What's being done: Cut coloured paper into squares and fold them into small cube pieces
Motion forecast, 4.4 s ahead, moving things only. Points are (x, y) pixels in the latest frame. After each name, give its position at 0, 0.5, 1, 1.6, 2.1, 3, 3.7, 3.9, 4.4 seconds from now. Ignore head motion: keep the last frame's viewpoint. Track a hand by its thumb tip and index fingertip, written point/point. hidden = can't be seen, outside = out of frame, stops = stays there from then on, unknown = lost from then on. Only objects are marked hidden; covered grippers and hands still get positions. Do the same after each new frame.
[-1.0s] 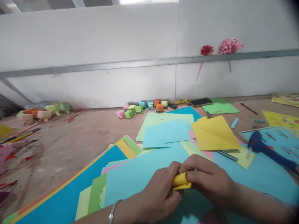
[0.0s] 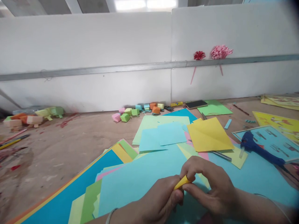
folded yellow paper: (182, 182) (182, 183) (182, 184) (186, 189) (186, 190) (181, 183) (180, 188) (179, 185) (179, 182)
left hand: (185, 191)/(184, 202) (187, 188)/(185, 205) (185, 188)/(183, 209) (188, 191)/(177, 210) (188, 189)/(178, 212) (185, 182)/(178, 204) (189, 188)/(186, 210) (187, 189)/(186, 192) (180, 179)/(182, 178)
right hand: (188, 182)/(189, 183) (189, 180)/(181, 171) (189, 179)/(184, 182) (194, 181)/(187, 190) (195, 184)/(191, 193) (183, 177)/(186, 186) (184, 178)/(188, 189) (182, 181)/(184, 187) (181, 177)/(184, 183)

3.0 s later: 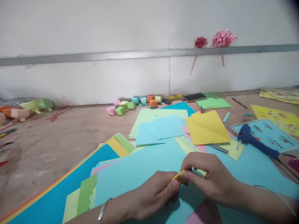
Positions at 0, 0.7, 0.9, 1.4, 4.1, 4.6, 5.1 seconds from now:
folded yellow paper: (178, 177) (178, 182) (176, 178) (177, 176) (177, 156) (174, 143) (175, 146)
left hand: (183, 176)/(175, 198) (187, 182)/(183, 202) (185, 183)/(183, 185) (178, 174)/(180, 172) (168, 154)/(166, 149) (165, 149)/(164, 146) (168, 151)/(168, 155)

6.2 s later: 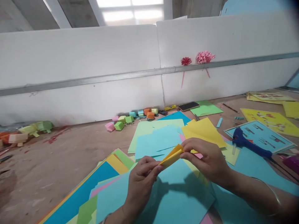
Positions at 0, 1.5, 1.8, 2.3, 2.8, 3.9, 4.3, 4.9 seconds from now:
folded yellow paper: (171, 157) (173, 171) (170, 177) (173, 171) (171, 171) (169, 176) stops
left hand: (164, 165)/(165, 166) (167, 171)/(169, 175) (167, 176)/(171, 181) (166, 172)/(167, 179) (165, 175)/(166, 179) (164, 176)/(168, 176) stops
right hand: (181, 151)/(185, 156) (177, 160)/(179, 166) (172, 172)/(172, 176) (179, 160)/(182, 166) (177, 159)/(180, 164) (177, 174)/(178, 174) (175, 176)/(176, 178) (173, 178)/(175, 178)

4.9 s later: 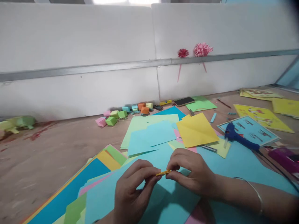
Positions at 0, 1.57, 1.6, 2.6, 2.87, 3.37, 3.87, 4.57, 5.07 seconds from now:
folded yellow paper: (163, 173) (157, 162) (157, 162) (160, 165) (162, 167) (160, 168) (149, 167) (154, 179) (161, 186)
slim metal craft knife: (208, 148) (185, 158) (185, 158) (185, 162) (180, 166) (177, 163) (188, 143) (197, 128) (197, 128)
left hand: (157, 172)/(162, 174) (153, 162)/(156, 162) (153, 162)/(156, 162) (156, 166)/(159, 165) (157, 168)/(161, 167) (156, 169)/(160, 170) (153, 160)/(155, 164) (157, 160)/(155, 165) (165, 166)/(161, 173)

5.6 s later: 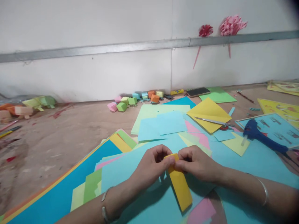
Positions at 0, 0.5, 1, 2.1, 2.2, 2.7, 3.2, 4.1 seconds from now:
folded yellow paper: (179, 182) (178, 169) (180, 156) (170, 159) (168, 160) (168, 160) (170, 158) (163, 160)
left hand: (179, 157)/(172, 160) (169, 145)/(163, 153) (174, 158)/(172, 145) (160, 161)/(164, 163) (161, 160)/(164, 163) (158, 158)/(159, 159) (164, 162)/(163, 162) (157, 166)/(151, 164)
right hand: (174, 163)/(187, 168) (171, 158)/(185, 165) (174, 153)/(183, 158) (179, 150)/(181, 156) (177, 151)/(179, 156) (179, 150)/(180, 158) (172, 166)/(175, 168) (170, 169)/(162, 167)

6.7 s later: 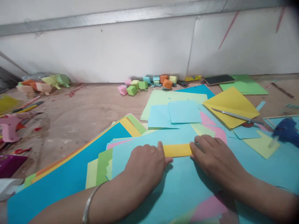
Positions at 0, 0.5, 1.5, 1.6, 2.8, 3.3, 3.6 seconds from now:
folded yellow paper: (178, 151) (179, 159) (177, 163) (175, 163) (175, 153) (175, 148) (176, 145)
left hand: (165, 160)/(160, 142) (162, 153)/(172, 156) (174, 156)/(176, 159) (174, 156)/(173, 160) (159, 166)/(163, 167) (169, 163)/(169, 167) (162, 152)/(166, 156)
right hand: (196, 148)/(194, 150) (197, 149)/(193, 152) (191, 167)/(185, 166) (191, 169)/(184, 168) (185, 170)/(182, 157) (189, 162)/(186, 164) (186, 150)/(183, 152)

